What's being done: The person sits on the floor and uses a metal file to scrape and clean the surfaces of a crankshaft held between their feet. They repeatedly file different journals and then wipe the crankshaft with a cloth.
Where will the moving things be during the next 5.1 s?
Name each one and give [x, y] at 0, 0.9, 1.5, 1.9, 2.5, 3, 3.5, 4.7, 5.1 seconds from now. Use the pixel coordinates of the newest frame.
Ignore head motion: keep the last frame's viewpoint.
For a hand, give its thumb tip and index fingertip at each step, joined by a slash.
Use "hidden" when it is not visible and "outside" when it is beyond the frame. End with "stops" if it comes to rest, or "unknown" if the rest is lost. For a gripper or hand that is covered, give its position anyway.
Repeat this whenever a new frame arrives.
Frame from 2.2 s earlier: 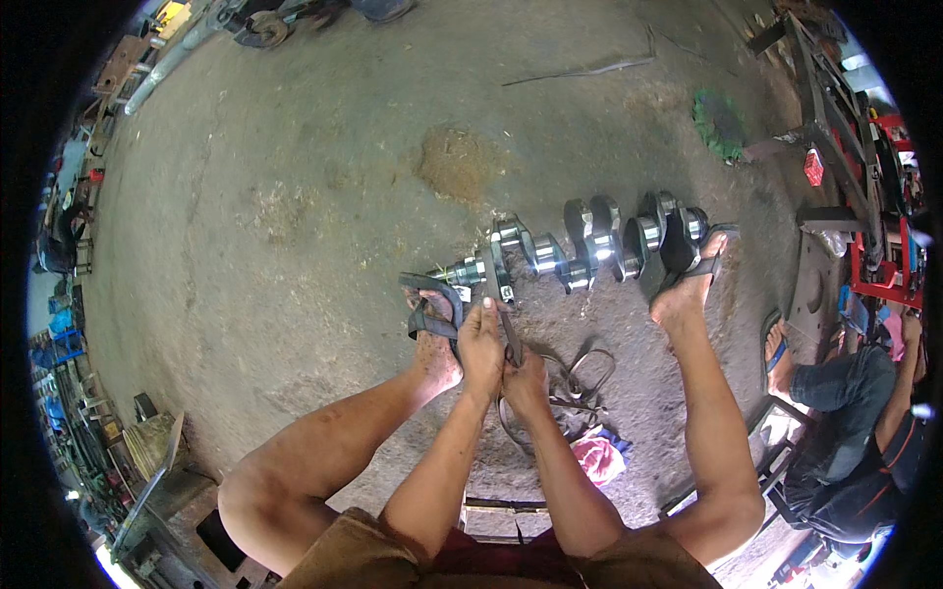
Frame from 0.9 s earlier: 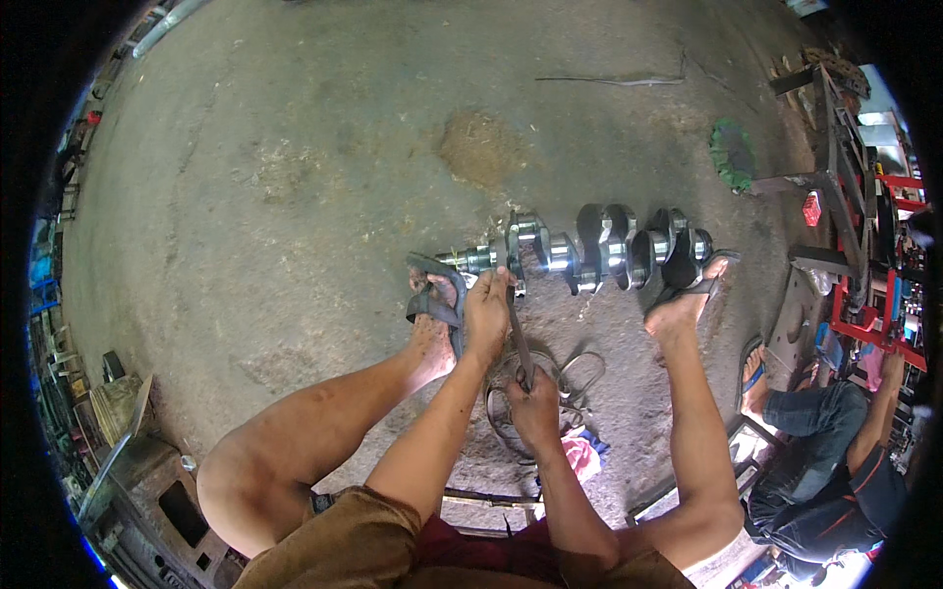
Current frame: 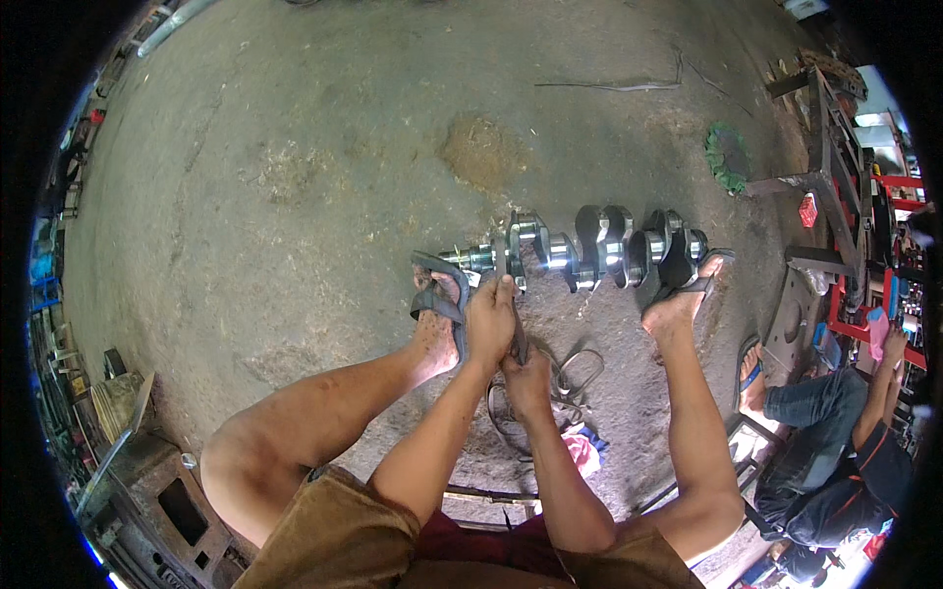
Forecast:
grey abrasive strip: [507, 280] [507, 277] [510, 268] [503, 281] [496, 277] [498, 283] [503, 299] [504, 267] [505, 280]
left hand: [505, 278]/[508, 297] [509, 284]/[506, 302] [513, 249]/[512, 270] [501, 287]/[502, 305] [497, 228]/[499, 253] [492, 289]/[501, 306] [496, 200]/[496, 224] [505, 271]/[516, 288] [499, 280]/[509, 299]
right hand: [501, 353]/[506, 349] [499, 335]/[499, 332] [490, 316]/[489, 321] [494, 337]/[497, 338] [474, 333]/[481, 333] [488, 340]/[496, 339] [485, 366]/[490, 362] [477, 311]/[483, 307] [494, 352]/[502, 346]

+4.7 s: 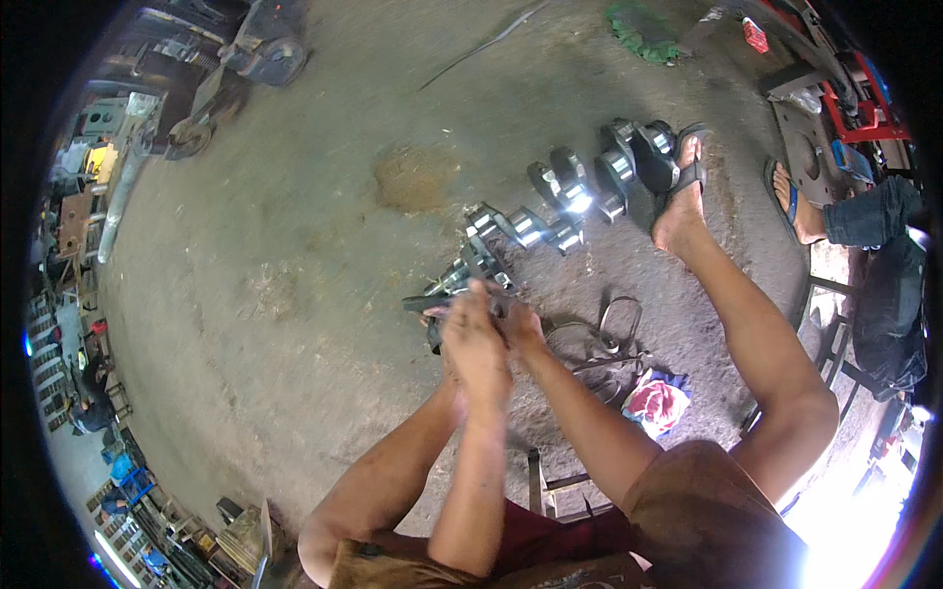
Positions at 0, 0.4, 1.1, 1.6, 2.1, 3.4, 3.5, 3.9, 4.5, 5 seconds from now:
grey abrasive strip: [483, 272] [494, 282] [490, 271] [520, 311] [492, 268] [519, 305] [521, 311] [486, 277] [519, 309] [526, 309]
left hand: [471, 284]/[493, 293] [485, 287]/[504, 298] [508, 302]/[523, 314] [458, 233]/[477, 244] [504, 296]/[520, 306] [479, 270]/[494, 280] [460, 248]/[477, 260] [489, 301]/[507, 307] [447, 237]/[468, 249] [500, 262]/[504, 276]
right hand: [489, 321]/[496, 312] [521, 351]/[528, 341] [506, 316]/[504, 320] [544, 385]/[549, 376] [512, 337]/[518, 324] [535, 375]/[544, 367] [540, 387]/[551, 378] [497, 322]/[503, 318] [541, 384]/[548, 374] [516, 348]/[526, 341]

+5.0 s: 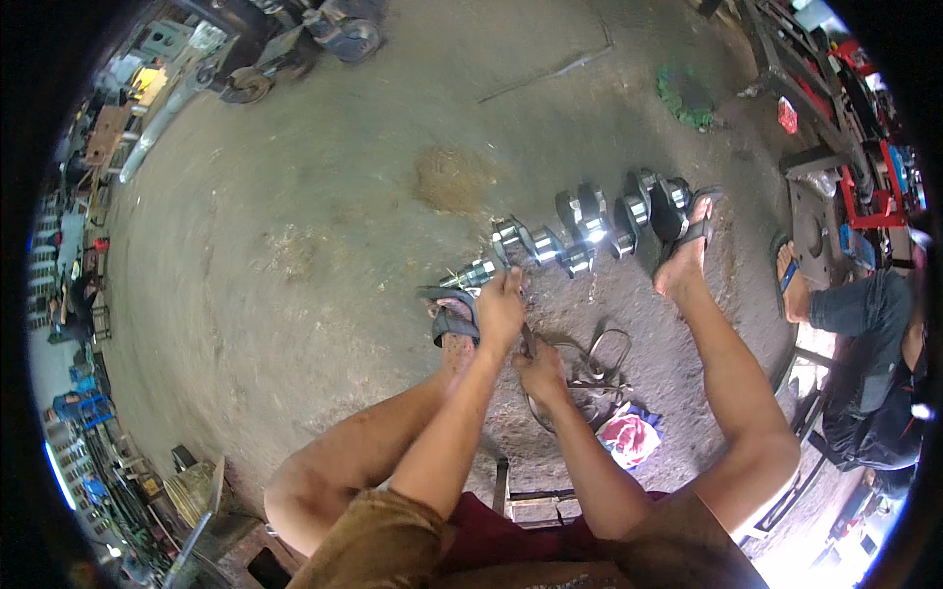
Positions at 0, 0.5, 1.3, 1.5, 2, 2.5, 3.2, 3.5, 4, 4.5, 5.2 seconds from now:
grey abrasive strip: [525, 324] [633, 411] [622, 407] [602, 369] [545, 367] [467, 361] [445, 359] stops
grey abrasive strip: hidden [558, 398] [558, 398] [558, 398] [558, 398] [558, 398] [558, 398] [566, 412] [592, 459] [571, 516] [415, 535]
pink, white and blue cloth: [629, 437] [629, 437] [629, 437] [629, 437] [629, 437] [629, 437] [629, 437] [622, 419] [758, 375] [585, 547] [606, 560]
left hand: [516, 270]/[516, 284] [624, 430]/[610, 427] [539, 464]/[523, 446] [485, 444]/[467, 432] [453, 431]/[445, 417] [440, 424]/[431, 402] [580, 424]/[568, 411] [569, 426]/[559, 415] [586, 443]/[595, 399] [563, 462]/[584, 459] [110, 412]/[140, 372]
right hand: [511, 353]/[521, 350] [641, 451]/[646, 448] [727, 489]/[735, 475] [724, 459]/[731, 445] [651, 386]/[656, 374] [632, 390]/[643, 386] [652, 377]/[662, 368] [613, 411]/[638, 410] [752, 358]/[763, 339] [580, 505]/[591, 478] [609, 534]/[607, 511]

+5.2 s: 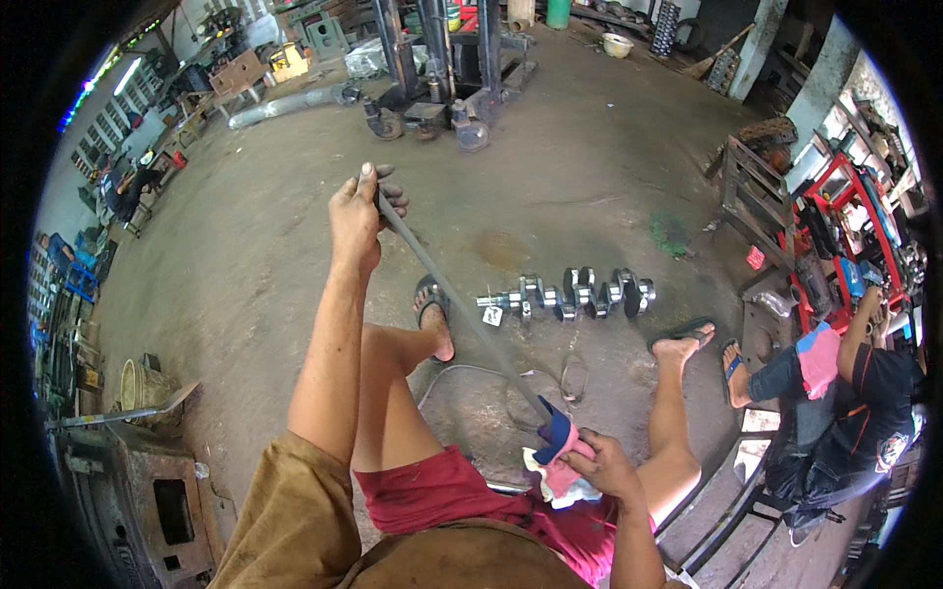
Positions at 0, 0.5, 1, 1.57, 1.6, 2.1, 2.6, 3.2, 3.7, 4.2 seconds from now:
grey abrasive strip: [469, 312] [430, 289] [376, 235] [488, 227] [488, 235] [466, 313] [430, 311] [493, 365] [530, 348] [573, 327]
grey abrasive strip: [578, 200] [578, 200] [578, 200] [578, 200] [578, 200] [578, 200] [578, 200] [578, 200] [601, 202] [603, 194]
pink, white and blue cloth: [561, 459] [575, 446] [599, 453] [626, 449] stops
left hand: [370, 166]/[389, 175] [318, 138]/[335, 138] [284, 109]/[308, 111] [457, 131]/[485, 135] [449, 134]/[474, 137] [329, 161]/[341, 159] [285, 155]/[295, 155] [461, 253]/[454, 252] [579, 213]/[577, 207] [554, 215]/[554, 209]
right hand: [563, 458]/[563, 440] [580, 449]/[581, 437] [595, 439]/[607, 421] [510, 298]/[495, 293] [518, 307]/[503, 303] [575, 425]/[576, 428] [567, 444]/[566, 448] [553, 431]/[560, 420] [590, 367]/[589, 371] [589, 350]/[600, 338]

